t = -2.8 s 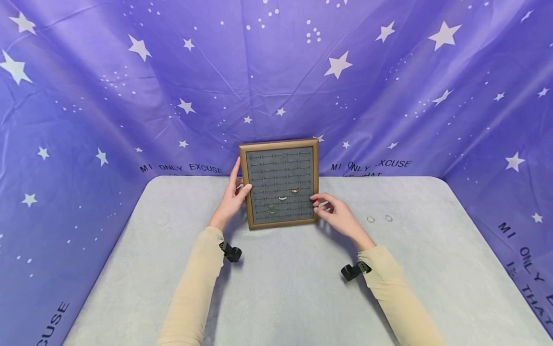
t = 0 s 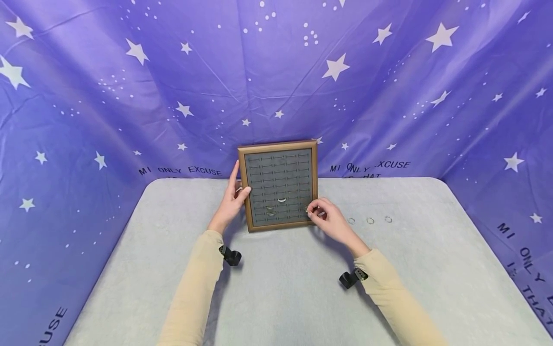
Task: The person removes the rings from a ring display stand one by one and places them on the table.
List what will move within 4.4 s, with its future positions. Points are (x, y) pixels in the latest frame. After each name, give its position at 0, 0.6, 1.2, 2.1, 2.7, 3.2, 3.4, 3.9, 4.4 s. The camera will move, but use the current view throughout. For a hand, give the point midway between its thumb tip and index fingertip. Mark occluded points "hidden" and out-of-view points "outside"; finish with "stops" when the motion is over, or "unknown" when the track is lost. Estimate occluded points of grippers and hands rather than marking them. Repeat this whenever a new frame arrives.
gold ring: (308, 212) (320, 217) (333, 223) (348, 227) (352, 231) stops
right hand: (313, 214) (326, 221) (339, 225) (354, 228) (360, 232) stops

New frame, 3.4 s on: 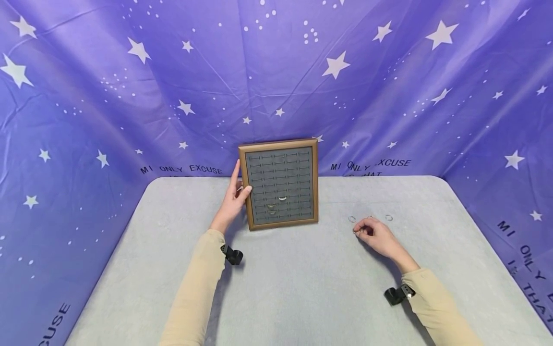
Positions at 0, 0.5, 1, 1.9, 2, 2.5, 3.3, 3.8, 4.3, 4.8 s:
right hand: (362, 233) (362, 234) (360, 230) (335, 221) (334, 221) (322, 216) (290, 203) (287, 204) (289, 206) (291, 210)

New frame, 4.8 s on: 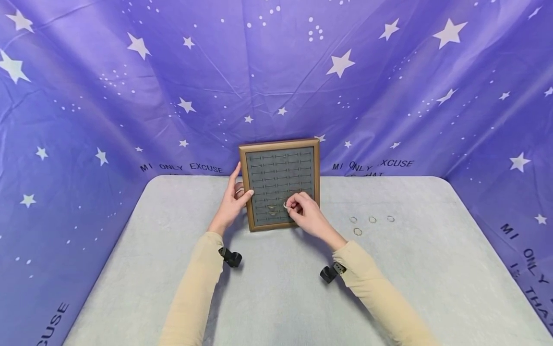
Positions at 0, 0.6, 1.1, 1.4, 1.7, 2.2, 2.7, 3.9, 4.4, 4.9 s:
silver ring: (286, 206) (294, 215) (304, 222) (309, 223) (314, 224) (327, 223) (338, 222) (356, 224) (365, 223) (370, 228)
right hand: (293, 210) (300, 218) (310, 224) (315, 226) (320, 227) (333, 227) (344, 227) (362, 227) (371, 225) (378, 229)

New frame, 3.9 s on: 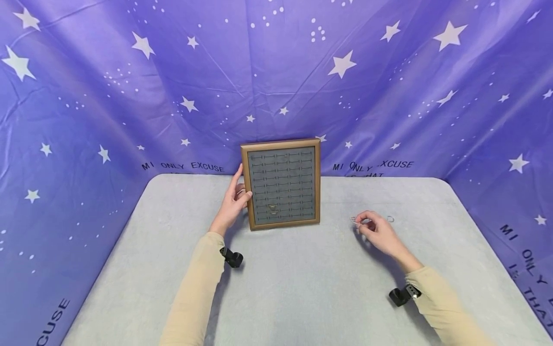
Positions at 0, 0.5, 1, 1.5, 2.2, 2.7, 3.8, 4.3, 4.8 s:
silver ring: (356, 223) (365, 222) (370, 227) (375, 231) stops
right hand: (362, 226) (371, 225) (378, 229) (382, 233) (384, 235) (383, 232) (340, 224) (319, 221) (306, 218)

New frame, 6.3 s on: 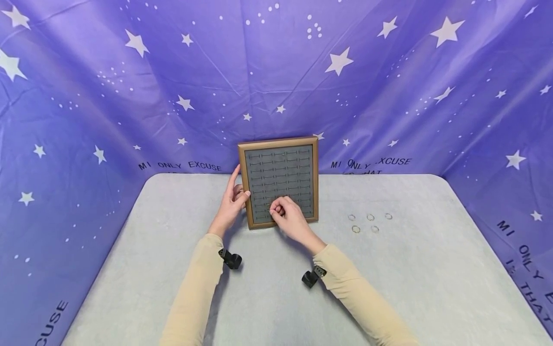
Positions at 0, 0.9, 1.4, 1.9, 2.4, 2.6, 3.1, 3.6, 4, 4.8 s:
gold ring: (271, 210) (294, 218) (313, 214) (332, 212) (346, 215) (351, 214) (374, 214) (389, 222) (394, 225) hidden
right hand: (275, 213) (298, 218) (318, 218) (338, 216) (351, 219) (357, 218) (381, 218) (395, 224) (401, 227) (397, 221)

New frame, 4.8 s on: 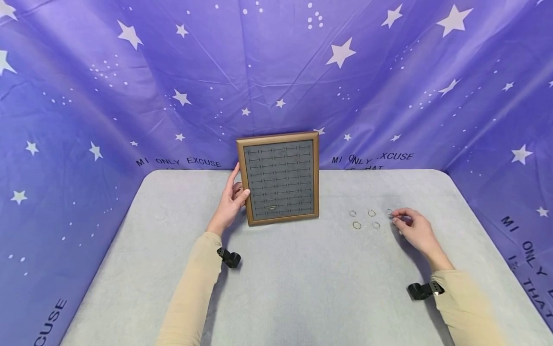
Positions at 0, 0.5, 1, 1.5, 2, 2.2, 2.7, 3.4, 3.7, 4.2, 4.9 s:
gold ring: (272, 208) (272, 208) (272, 208) (272, 208) (272, 208) (272, 208) (272, 208) (272, 208) (272, 208) (272, 210) (283, 220)
right hand: (399, 218) (369, 214) (335, 218) (317, 216) (301, 209) (298, 210) (292, 214) (286, 217) (281, 214) (276, 214) (287, 222)

